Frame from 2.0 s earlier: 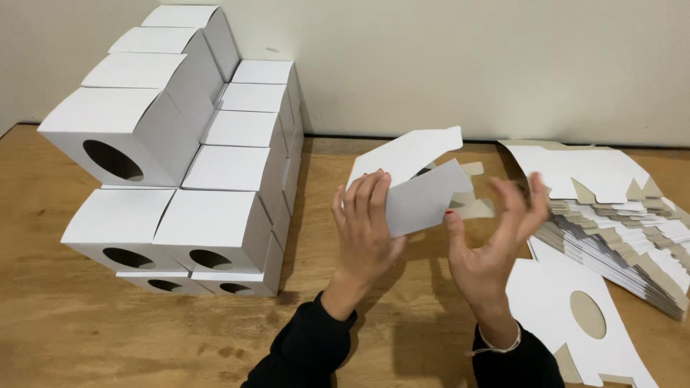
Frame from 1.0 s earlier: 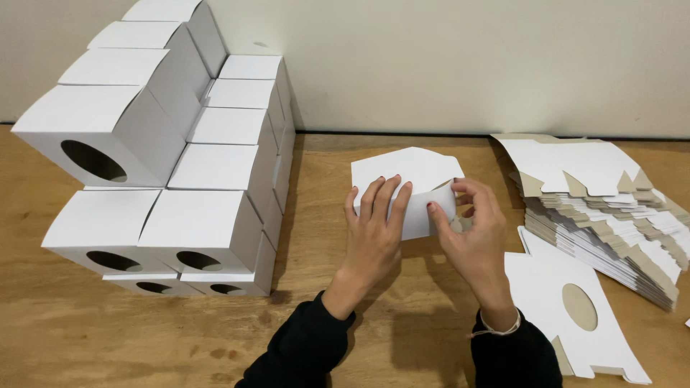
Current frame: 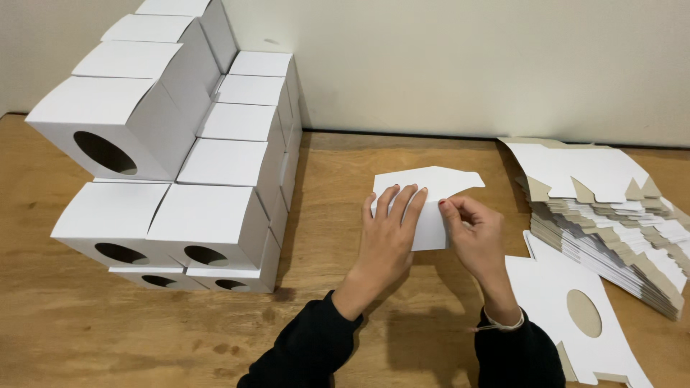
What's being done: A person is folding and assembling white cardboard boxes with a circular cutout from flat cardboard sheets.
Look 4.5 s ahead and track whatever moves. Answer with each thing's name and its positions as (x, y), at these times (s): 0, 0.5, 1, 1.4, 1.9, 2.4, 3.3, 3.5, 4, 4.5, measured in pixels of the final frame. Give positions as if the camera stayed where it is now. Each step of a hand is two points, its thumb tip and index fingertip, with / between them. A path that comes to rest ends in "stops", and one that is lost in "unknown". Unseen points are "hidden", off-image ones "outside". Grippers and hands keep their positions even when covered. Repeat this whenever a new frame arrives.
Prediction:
white cardboard box with oval cutout: (420, 207) (414, 202) (404, 192) (409, 183) (449, 201) (431, 204) (410, 192) (413, 196) (423, 207) (416, 196)
left hand: (396, 241)/(425, 195) (394, 237)/(414, 186) (387, 227)/(395, 176) (382, 221)/(402, 179) (430, 245)/(444, 213) (429, 261)/(393, 172) (413, 245)/(409, 185) (418, 250)/(411, 187) (420, 261)/(432, 195) (420, 252)/(393, 175)
right hand: (443, 207)/(439, 217) (438, 228)/(437, 219) (428, 227)/(435, 225) (429, 229)/(435, 227) (481, 217)/(484, 206) (462, 229)/(453, 218) (426, 215)/(435, 202) (427, 221)/(424, 228) (445, 209)/(435, 218) (423, 223)/(429, 223)

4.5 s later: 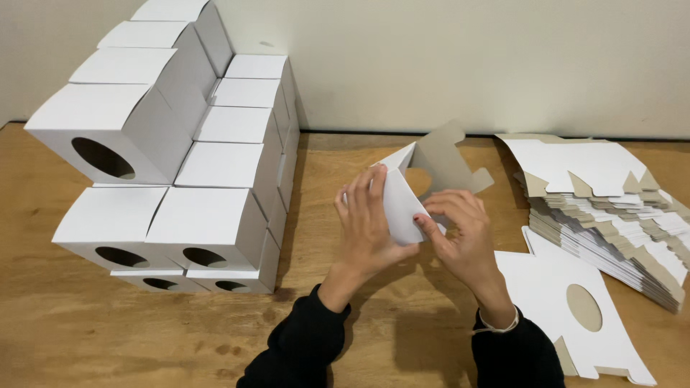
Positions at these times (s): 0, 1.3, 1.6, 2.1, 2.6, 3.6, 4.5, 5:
white cardboard box with oval cutout: (410, 194) (413, 199) (414, 201) (419, 209) (422, 220) (431, 222) (413, 204) (421, 215)
left hand: (416, 250)/(386, 174) (419, 255)/(397, 203) (415, 256)/(406, 209) (410, 264)/(413, 204) (403, 279)/(424, 200) (412, 284)/(424, 204) (417, 257)/(393, 187) (403, 285)/(377, 171)
right hand: (417, 221)/(424, 221) (400, 259)/(407, 221) (421, 240)/(406, 238) (427, 241)/(422, 229) (434, 266)/(426, 214) (437, 247)/(438, 227) (471, 244)/(467, 197) (516, 223)/(505, 208)

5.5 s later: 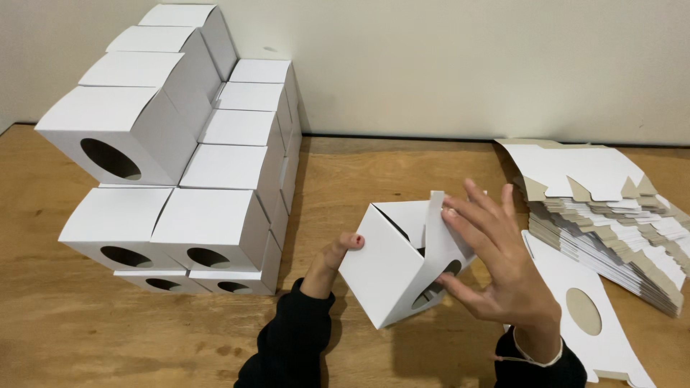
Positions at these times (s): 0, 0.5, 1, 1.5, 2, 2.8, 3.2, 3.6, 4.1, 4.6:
white cardboard box with oval cutout: (408, 259) (412, 252) (420, 257) (416, 258) (412, 277) (411, 296) (418, 259) (410, 257) (396, 269) (414, 196)
left hand: (364, 248)/(397, 247) (375, 233)/(404, 243) (425, 254)/(420, 219) (415, 258)/(404, 243) (406, 248)/(398, 256) (414, 256)/(400, 266) (403, 238)/(394, 244) (402, 241)/(386, 246) (389, 271)/(369, 271) (421, 235)/(404, 237)
right hand: (434, 281)/(448, 218) (482, 239)/(466, 204) (436, 238)/(428, 213) (422, 257)/(419, 243) (417, 257)/(413, 258) (420, 265)/(415, 263) (440, 245)/(441, 248) (443, 250)/(444, 250) (441, 271)/(443, 274) (413, 248)/(418, 251)

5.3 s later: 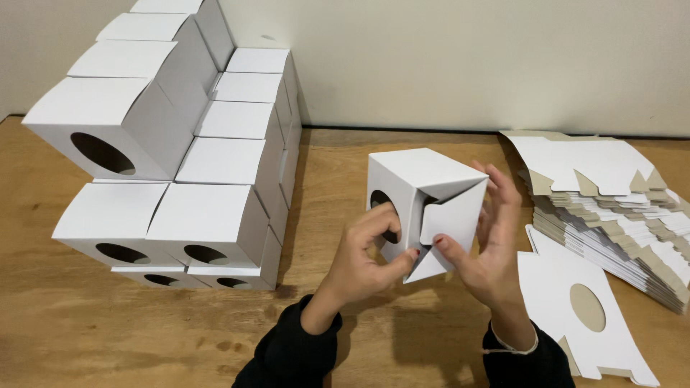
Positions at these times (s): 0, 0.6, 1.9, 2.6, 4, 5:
white cardboard box with oval cutout: (425, 210) (435, 203) (399, 192) (47, 205) (106, 189) (106, 189)
white cardboard box blank with oval cutout: (572, 307) (572, 307) (572, 307) (572, 307) (572, 307) (538, 282)
left hand: (417, 252)/(393, 254) (416, 246)/(416, 237) (349, 229)/(315, 157) (36, 243)/outside (50, 249)/outside (499, 308)/(482, 273)
right hand: (440, 242)/(489, 176) (441, 221)/(490, 171) (431, 256)/(477, 194) (114, 263)/(111, 176) (150, 248)/(159, 175) (514, 280)/(526, 271)

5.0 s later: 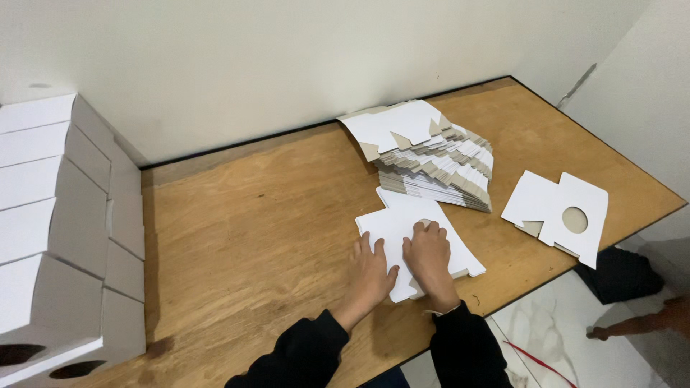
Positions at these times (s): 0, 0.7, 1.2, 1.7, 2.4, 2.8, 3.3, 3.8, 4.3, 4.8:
white cardboard box blank with oval cutout: (415, 239) (446, 256) (448, 256) (447, 257) (439, 259) (383, 195) (262, 171) (287, 170) (302, 193) (296, 172)
left hand: (397, 272)/(381, 246) (423, 276)/(401, 249) (414, 268)/(402, 252) (423, 269)/(418, 261) (424, 282)/(432, 266) (375, 258)/(383, 227) (288, 225)/(284, 173) (290, 237)/(289, 179) (265, 270)/(287, 173) (274, 216)/(264, 212)
right hand: (409, 246)/(420, 236) (436, 259)/(453, 254) (441, 259)/(455, 256) (442, 260)/(455, 256) (443, 257)/(447, 257) (381, 232)/(396, 203) (282, 193)/(301, 158) (306, 220)/(312, 194) (331, 267)/(331, 240) (353, 198)/(347, 177)

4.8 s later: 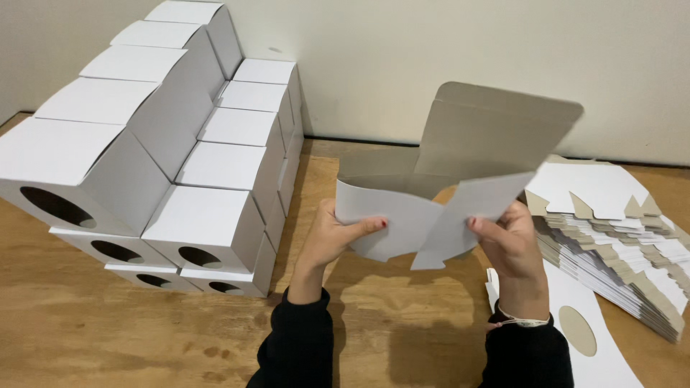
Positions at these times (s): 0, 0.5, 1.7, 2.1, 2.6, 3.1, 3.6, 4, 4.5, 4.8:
white cardboard box blank with oval cutout: (442, 199) (438, 199) (432, 210) (429, 207) (439, 215) (430, 193) (431, 216) (422, 206) (410, 207) (414, 213)
left hand: (393, 234)/(380, 225) (365, 198)/(368, 203) (343, 197)/(353, 227) (342, 195)/(343, 224) (352, 205)/(371, 217) (431, 255)/(391, 179) (445, 281)/(428, 193) (442, 245)/(424, 184) (426, 259)/(432, 193) (417, 268)/(432, 190)
right hand: (475, 233)/(472, 208) (476, 193)/(480, 185) (509, 206)/(484, 231) (504, 206)/(493, 232) (510, 196)/(492, 219) (557, 196)/(552, 200) (459, 232)/(453, 208) (449, 225)/(449, 203) (430, 228)/(419, 222) (430, 223)/(421, 229)

